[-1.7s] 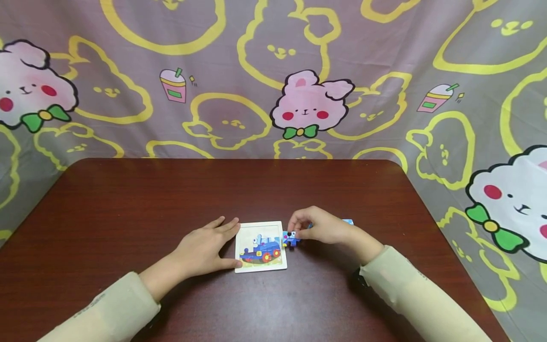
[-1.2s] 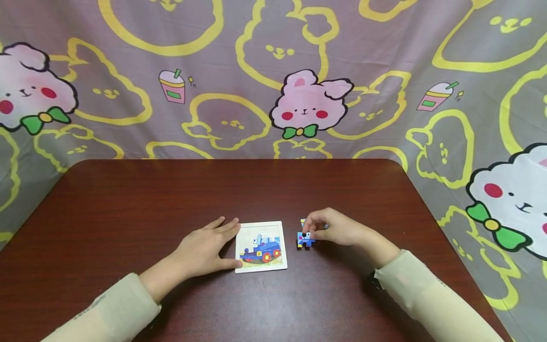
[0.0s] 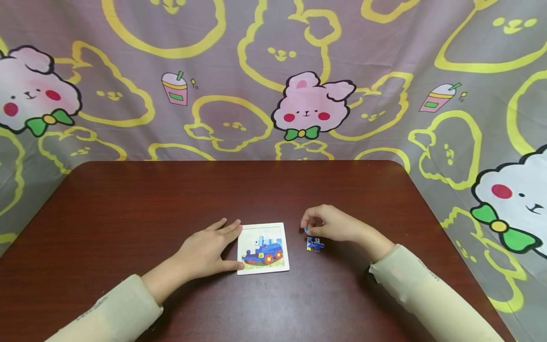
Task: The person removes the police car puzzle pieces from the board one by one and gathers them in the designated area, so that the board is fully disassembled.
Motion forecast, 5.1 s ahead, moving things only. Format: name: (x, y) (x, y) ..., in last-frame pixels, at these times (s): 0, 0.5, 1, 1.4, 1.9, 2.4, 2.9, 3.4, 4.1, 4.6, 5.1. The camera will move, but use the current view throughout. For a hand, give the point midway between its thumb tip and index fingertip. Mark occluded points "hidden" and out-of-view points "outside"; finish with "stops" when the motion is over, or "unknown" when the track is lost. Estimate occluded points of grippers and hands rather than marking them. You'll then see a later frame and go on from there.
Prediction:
blue puzzle piece with eye and yellow tab: (262, 248) (262, 248) (262, 248) (262, 248) (261, 247) (261, 246) (262, 246) (266, 243) (290, 239) (311, 237) (331, 241)
right hand: (306, 233) (270, 240) (261, 243) (263, 242) (261, 247) (260, 247) (259, 245) (264, 240) (286, 235) (308, 232) (327, 237)

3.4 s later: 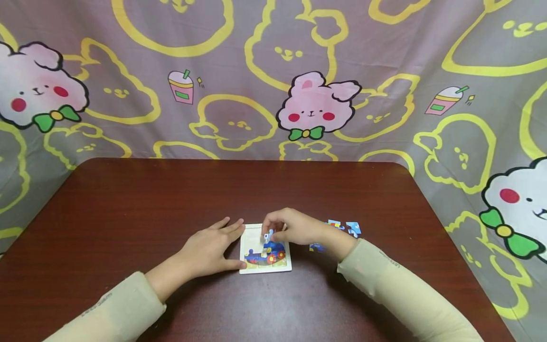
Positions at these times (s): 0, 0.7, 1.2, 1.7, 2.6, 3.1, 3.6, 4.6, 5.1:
blue puzzle piece with eye and yellow tab: (269, 242) (293, 239) (314, 238) (335, 242) (338, 245) (336, 250) stops
right hand: (267, 239) (289, 235) (311, 233) (330, 238) (337, 237) (324, 234) (283, 241) (271, 253) (271, 253)

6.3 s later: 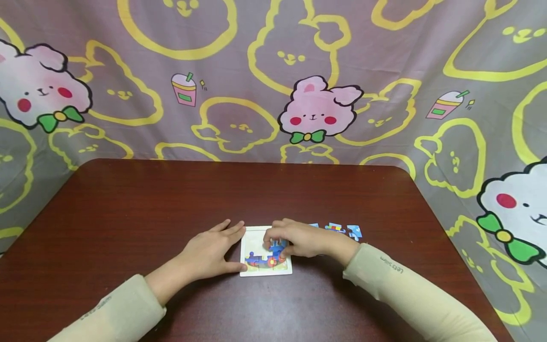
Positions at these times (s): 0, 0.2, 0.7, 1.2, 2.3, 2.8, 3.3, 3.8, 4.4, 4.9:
light and dark blue puzzle piece: (278, 247) (278, 247) (278, 246) (277, 243) (318, 239) (339, 240) (359, 243) (361, 251) stops
right hand: (274, 255) (273, 255) (273, 252) (273, 245) (314, 237) (338, 236) (356, 242) (358, 248) (363, 247) (333, 244)

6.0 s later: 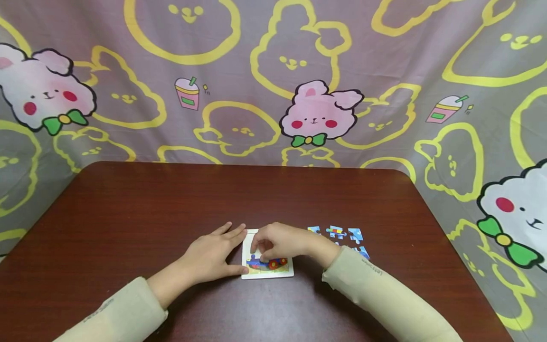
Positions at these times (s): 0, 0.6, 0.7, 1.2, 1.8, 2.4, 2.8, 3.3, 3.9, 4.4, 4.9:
corner puzzle piece with bumper and grass: (254, 265) (253, 264) (253, 265) (253, 264) (252, 266) (253, 266) (253, 265) (267, 265) (293, 264) (316, 270) (322, 274)
right hand: (257, 259) (255, 263) (255, 262) (256, 263) (254, 261) (253, 262) (255, 258) (270, 257) (295, 258) (317, 264) (324, 270)

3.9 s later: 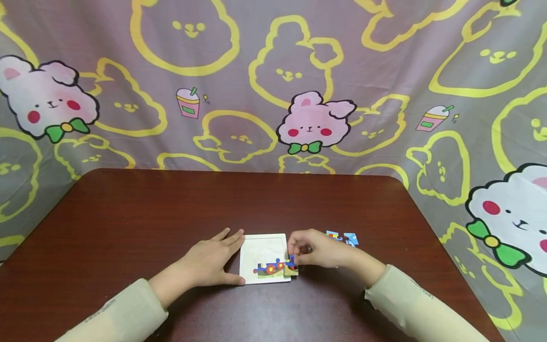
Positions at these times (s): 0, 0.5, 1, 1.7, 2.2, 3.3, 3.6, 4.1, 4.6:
corner puzzle piece with bumper and grass: (291, 267) (312, 272) (319, 277) stops
right hand: (292, 261) (314, 267) (321, 273) (313, 260) (281, 262) (273, 270) (273, 270) (273, 268) (268, 269)

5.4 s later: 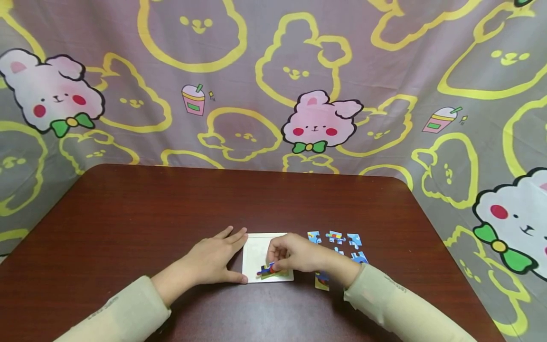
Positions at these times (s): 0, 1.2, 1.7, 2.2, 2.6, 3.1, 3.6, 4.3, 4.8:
puzzle piece with red wheel and grass: (268, 271) (297, 267) (317, 268) (334, 270) (343, 279) stops
right hand: (271, 268) (303, 265) (321, 264) (337, 267) (346, 274) (350, 272) (338, 262) (295, 259) (279, 265)

